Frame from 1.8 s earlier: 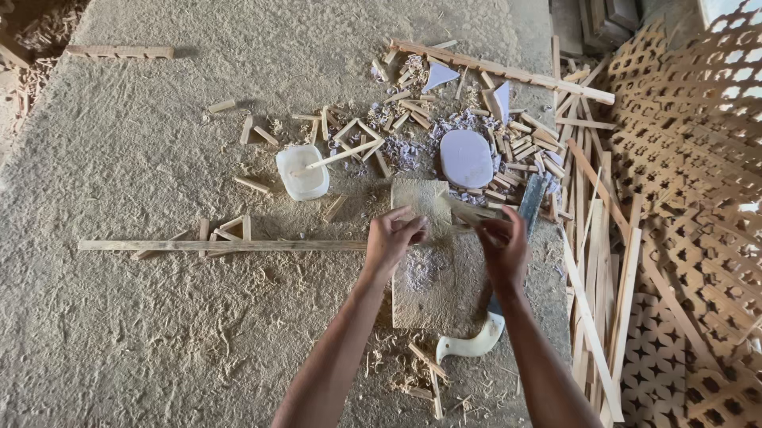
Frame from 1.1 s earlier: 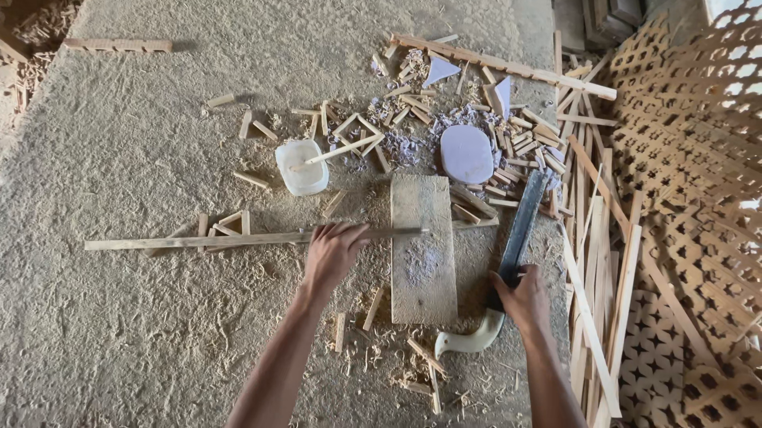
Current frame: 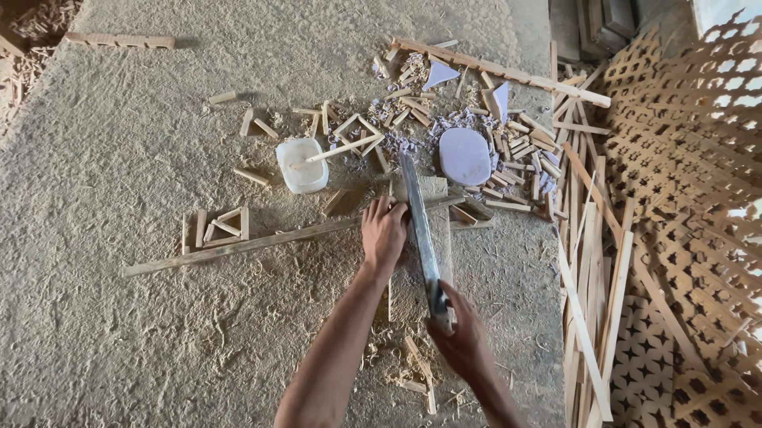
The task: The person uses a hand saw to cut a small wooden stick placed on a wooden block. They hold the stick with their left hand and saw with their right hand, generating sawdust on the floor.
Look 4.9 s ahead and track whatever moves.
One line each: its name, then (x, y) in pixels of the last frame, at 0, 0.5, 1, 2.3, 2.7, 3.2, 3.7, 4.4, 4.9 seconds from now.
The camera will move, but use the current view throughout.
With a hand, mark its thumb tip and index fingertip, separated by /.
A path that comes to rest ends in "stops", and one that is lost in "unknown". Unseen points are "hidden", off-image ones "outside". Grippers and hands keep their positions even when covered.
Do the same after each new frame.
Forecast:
hand saw with white handle: (429, 262) (445, 257) (509, 258) stops
short wooden piece: (474, 206) (474, 206) (474, 206) (490, 210) (487, 220) (443, 225) (441, 212) stops
right hand: (427, 319)/(440, 282) (459, 297)/(461, 272) (512, 294)/(524, 273) (497, 219)/(502, 206) (486, 232)/(489, 216) (460, 221)/(459, 214) (450, 211)/(471, 209) (452, 210)/(470, 209) (460, 210)/(477, 209)

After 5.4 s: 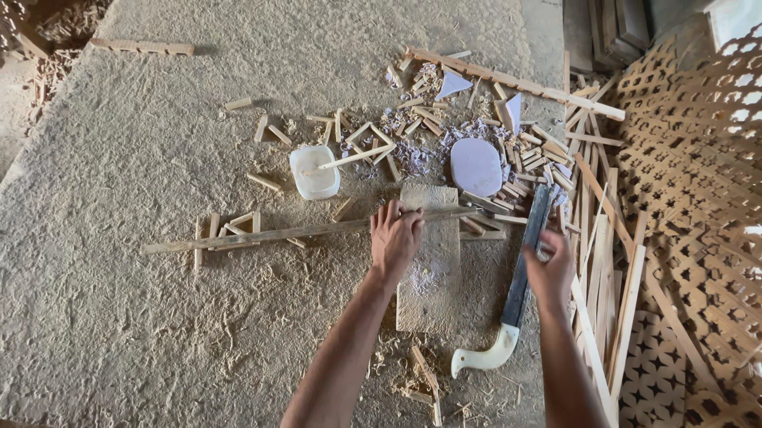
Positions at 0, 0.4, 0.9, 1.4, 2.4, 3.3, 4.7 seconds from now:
hand saw with white handle: (519, 281) (520, 286) (526, 293) (455, 267) (449, 259) (453, 257) (458, 262)
left hand: (420, 224)/(418, 223) (420, 220)/(418, 219) (422, 217)/(419, 215) (424, 218)/(416, 221) (424, 215)/(425, 208) (426, 209)/(424, 205) (428, 205)/(424, 206)
right hand: (524, 242)/(543, 233) (498, 322)/(525, 313) (513, 338)/(534, 295) (456, 313)/(473, 278) (451, 295)/(464, 264) (456, 297)/(463, 265) (458, 297)/(468, 259)

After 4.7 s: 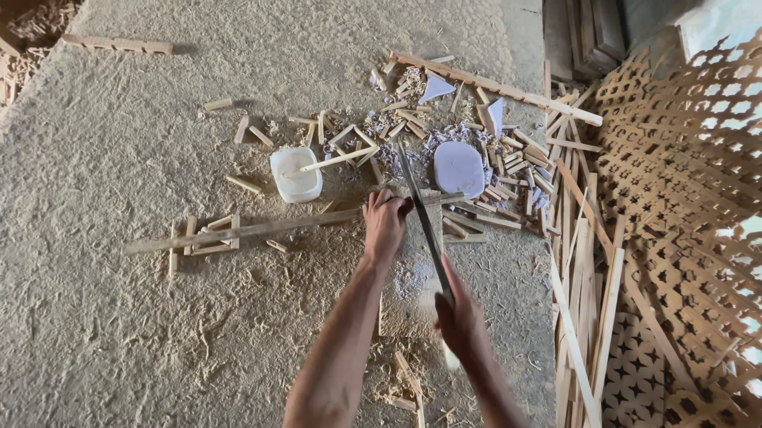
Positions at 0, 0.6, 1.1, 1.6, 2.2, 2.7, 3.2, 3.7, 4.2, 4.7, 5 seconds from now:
hand saw with white handle: (437, 259) (434, 250) (441, 263) (432, 243) (434, 251) (427, 229) (435, 229) (435, 223) (431, 236) stops
right hand: (439, 297)/(450, 259) (440, 286)/(450, 252) (446, 304)/(457, 268) (434, 279)/(438, 238) (438, 288)/(442, 251) (428, 269)/(433, 231) (438, 261)/(446, 222) (434, 258)/(445, 223) (431, 265)/(440, 231) stops

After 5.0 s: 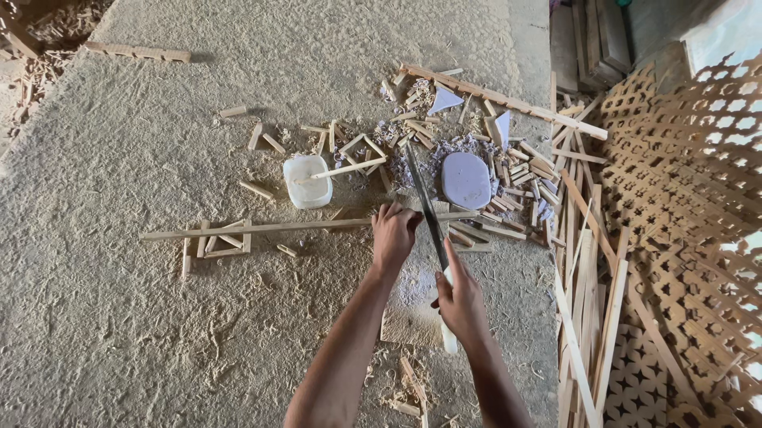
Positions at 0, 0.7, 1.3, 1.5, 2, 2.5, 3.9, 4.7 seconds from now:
hand saw with white handle: (439, 246) (518, 298) (513, 300) (513, 300) (513, 300) (513, 300) (422, 246) (422, 251)
long thin wooden stick: (310, 226) (312, 221) (318, 223) (315, 227) (304, 235) (296, 226) (293, 228) (292, 233)
flat rectangular wooden block: (416, 271) (416, 271) (418, 266) (421, 262) (427, 244) (421, 241) stops
left hand: (423, 221)/(419, 222) (420, 219)/(420, 211) (414, 223)/(421, 215) (410, 220)/(419, 214) (401, 222)/(408, 218) (399, 220)/(404, 214) (402, 219)/(398, 211) (403, 214)/(399, 217)
right hand: (440, 276)/(448, 240) (509, 342)/(526, 318) (391, 318)/(436, 270) (408, 320)/(439, 256) (465, 290)/(434, 227) (496, 306)/(537, 298) (427, 287)/(438, 252) (424, 289)/(436, 256)

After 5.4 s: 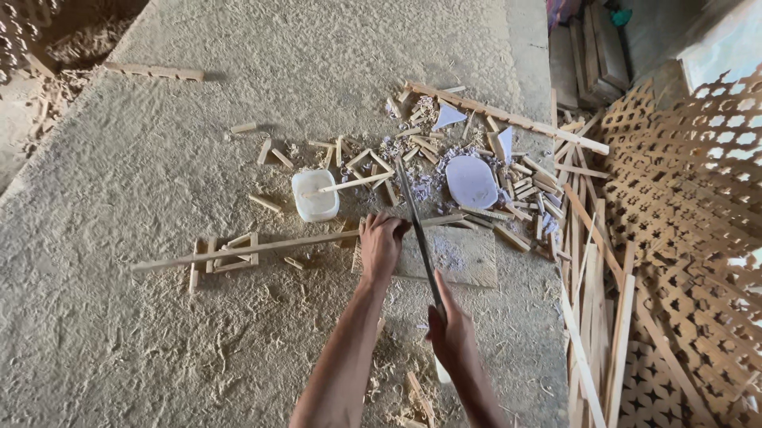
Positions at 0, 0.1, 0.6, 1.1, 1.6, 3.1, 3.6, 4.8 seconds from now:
hand saw with white handle: (429, 269) (431, 271) (428, 266) (426, 249) (433, 274) (429, 265) (448, 306) (477, 290)
right hand: (433, 303)/(442, 274) (433, 307)/(443, 276) (429, 301)/(439, 266) (425, 286)/(438, 247) (432, 316)/(442, 276) (426, 306)/(439, 264) (445, 350)/(468, 307) (495, 338)/(514, 290)

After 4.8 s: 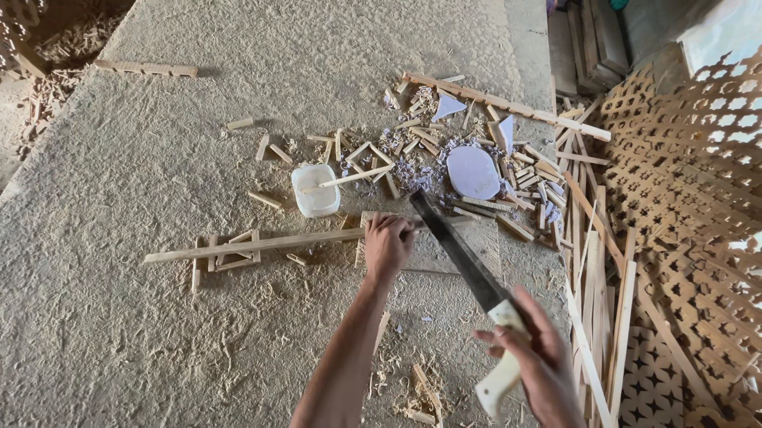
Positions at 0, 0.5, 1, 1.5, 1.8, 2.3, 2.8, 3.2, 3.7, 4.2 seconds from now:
hand saw with white handle: (482, 285) (451, 281) (433, 262) (438, 277) (433, 258) (441, 276) (434, 259) (438, 273) (441, 281) (431, 249)
right hand: (502, 334)/(520, 284) (449, 318)/(448, 298) (434, 306)/(447, 269) (446, 322)/(453, 288) (436, 299)/(443, 258) (450, 316)/(455, 284) (435, 299)/(446, 264) (441, 308)/(450, 275) (449, 315)/(456, 284) (432, 288)/(437, 246)

